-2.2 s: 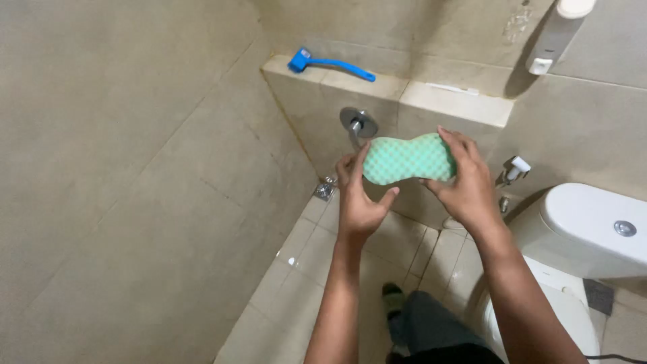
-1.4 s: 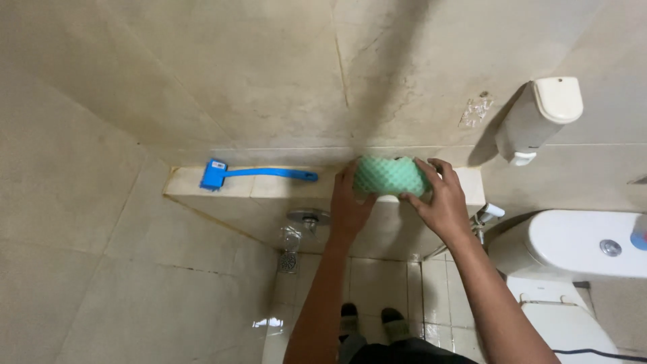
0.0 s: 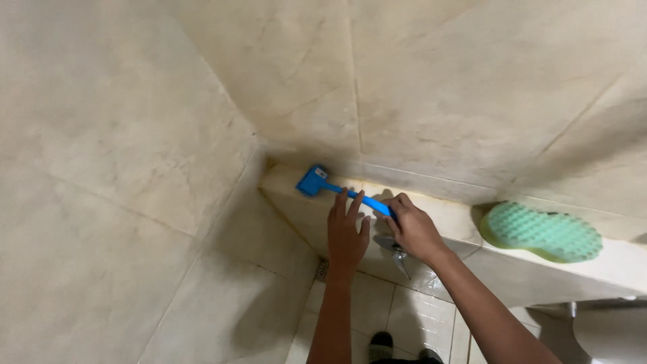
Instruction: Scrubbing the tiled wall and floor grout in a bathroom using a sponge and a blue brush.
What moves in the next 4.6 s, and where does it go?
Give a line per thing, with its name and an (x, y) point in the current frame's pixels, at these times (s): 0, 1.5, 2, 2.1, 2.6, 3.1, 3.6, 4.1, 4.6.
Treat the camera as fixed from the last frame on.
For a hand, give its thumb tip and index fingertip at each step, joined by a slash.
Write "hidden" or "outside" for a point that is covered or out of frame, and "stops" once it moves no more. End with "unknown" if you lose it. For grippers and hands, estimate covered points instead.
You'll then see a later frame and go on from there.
blue long-handled scrub brush: (346, 192) outside outside outside outside (108, 363) outside outside outside
left hand: (367, 219)/(361, 192) (228, 317)/(191, 302) outside outside outside outside outside outside outside
right hand: (386, 217)/(385, 207) (258, 247)/(258, 247) (267, 291)/(265, 283) (265, 296)/(261, 289) (235, 248)/(226, 242) (234, 239)/(225, 235) outside outside outside

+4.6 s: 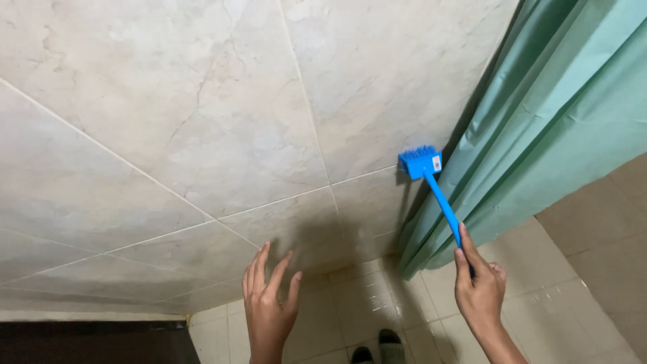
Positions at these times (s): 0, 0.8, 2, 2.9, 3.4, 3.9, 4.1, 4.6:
blue long-handled scrub brush: (443, 201) (450, 199) (485, 165) (496, 156) (464, 195) (469, 170) (453, 195) (455, 194)
left hand: (297, 274)/(290, 254) (330, 250)/(314, 217) (332, 250)/(317, 217) (329, 250)/(316, 216) (329, 250)/(313, 217) (324, 250)/(308, 217) (321, 259)/(304, 227) (283, 277)/(287, 265)
right hand: (457, 253)/(461, 228) (465, 250)/(471, 227) (498, 222)/(507, 197) (505, 215)/(518, 189) (473, 243)/(481, 222) (478, 226)/(487, 202) (465, 244)/(472, 221) (472, 245)/(479, 222)

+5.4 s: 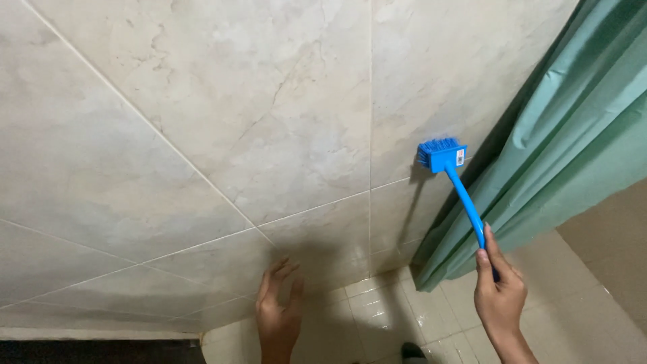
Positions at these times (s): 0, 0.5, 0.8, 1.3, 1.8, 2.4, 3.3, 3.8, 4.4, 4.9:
blue long-handled scrub brush: (465, 197) (479, 163) (451, 205) (481, 153) (453, 206) (473, 168) (460, 177) (439, 219) (452, 166) (423, 210)
left hand: (299, 276)/(296, 265) (297, 280)/(291, 264) (294, 281)/(290, 266) (293, 280)/(288, 266) (290, 284)/(284, 268) (291, 285)/(284, 268) (294, 288)/(288, 273) (286, 290)/(273, 275) (281, 299)/(267, 283) (279, 299)/(266, 284)
right hand: (480, 253)/(489, 229) (492, 232)/(505, 207) (465, 259)/(472, 236) (492, 220)/(506, 198) (468, 260)/(475, 236) (484, 233)/(497, 207) (474, 244)/(486, 215) (454, 272)/(462, 249) (463, 232)/(475, 204) (437, 268)/(443, 245)

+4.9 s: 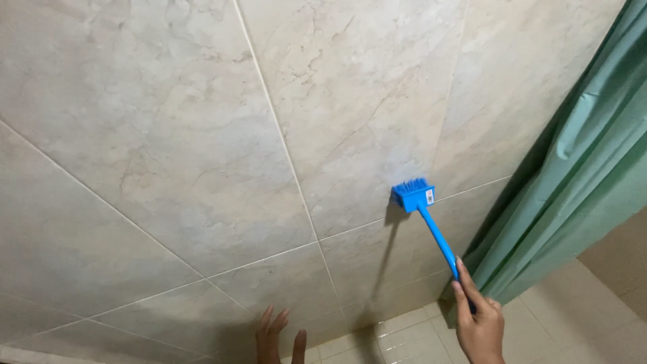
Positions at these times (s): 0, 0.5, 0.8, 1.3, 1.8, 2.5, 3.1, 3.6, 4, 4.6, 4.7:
blue long-handled scrub brush: (436, 232) (444, 218) (443, 226) (441, 210) (431, 229) (419, 177) (424, 243) (441, 202) (432, 231) (427, 224) (429, 208)
right hand: (456, 288)/(459, 264) (463, 275)/(469, 250) (463, 283)/(467, 258) (461, 269)/(467, 243) (453, 282)/(455, 259) (452, 230)/(452, 204) (446, 287)/(446, 263) (458, 258)/(466, 233) (446, 285)/(453, 262) (443, 275)/(449, 251) (446, 263)/(451, 237)

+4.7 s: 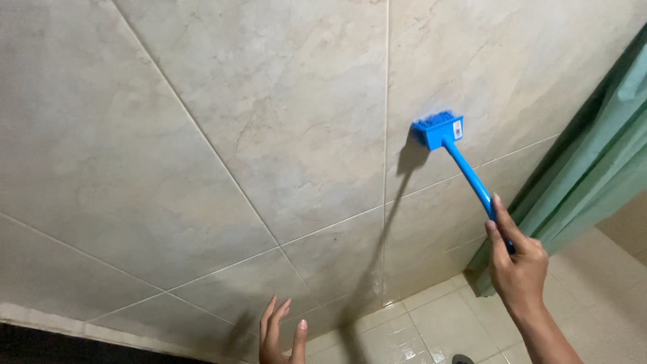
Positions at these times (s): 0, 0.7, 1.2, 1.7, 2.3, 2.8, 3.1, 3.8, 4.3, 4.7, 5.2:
blue long-handled scrub brush: (469, 174) (444, 221) (441, 195) (420, 234) (411, 232) (411, 216) (405, 183) (397, 196) (403, 223) (394, 203) (378, 175)
left hand: (301, 321)/(287, 301) (299, 334)/(284, 315) (299, 335)/(285, 316) (301, 330)/(286, 312) (297, 331)/(284, 313) (289, 325)/(273, 308) (281, 315)/(264, 296) (264, 304)/(246, 283) (220, 310)/(202, 290) (187, 293)/(169, 275) (239, 259)/(208, 234)
right hand: (490, 228)/(495, 202) (465, 266)/(467, 242) (462, 249)/(465, 224) (443, 277)/(442, 255) (434, 278)/(435, 253) (435, 264)/(438, 240) (434, 235)/(436, 209) (429, 242)/(429, 217) (430, 263)/(428, 240) (425, 252)/(425, 231) (407, 227)/(409, 202)

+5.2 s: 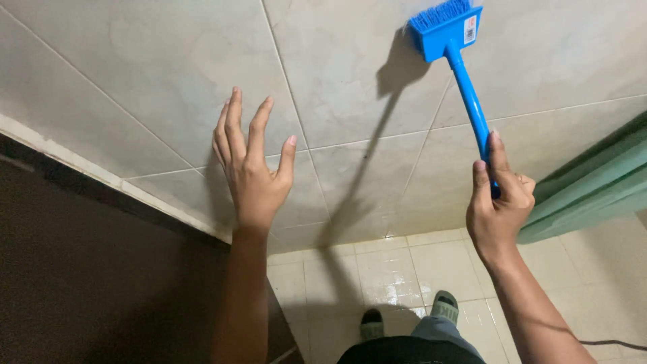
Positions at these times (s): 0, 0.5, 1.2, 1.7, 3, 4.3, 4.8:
blue long-handled scrub brush: (469, 95) (480, 94) (469, 101) (470, 84) (491, 110) (476, 142) (449, 152)
left hand: (291, 140)/(269, 100) (286, 132)/(270, 109) outside (287, 63)/(261, 25) (272, 168)/(264, 141) (315, 170)/(296, 141) (302, 174)/(282, 145)
right hand: (476, 164)/(494, 136) (486, 167)/(504, 139) (476, 166)/(492, 142) (477, 147)/(492, 119) (496, 189)/(515, 154) (481, 207)/(495, 180) (451, 208)/(464, 183)

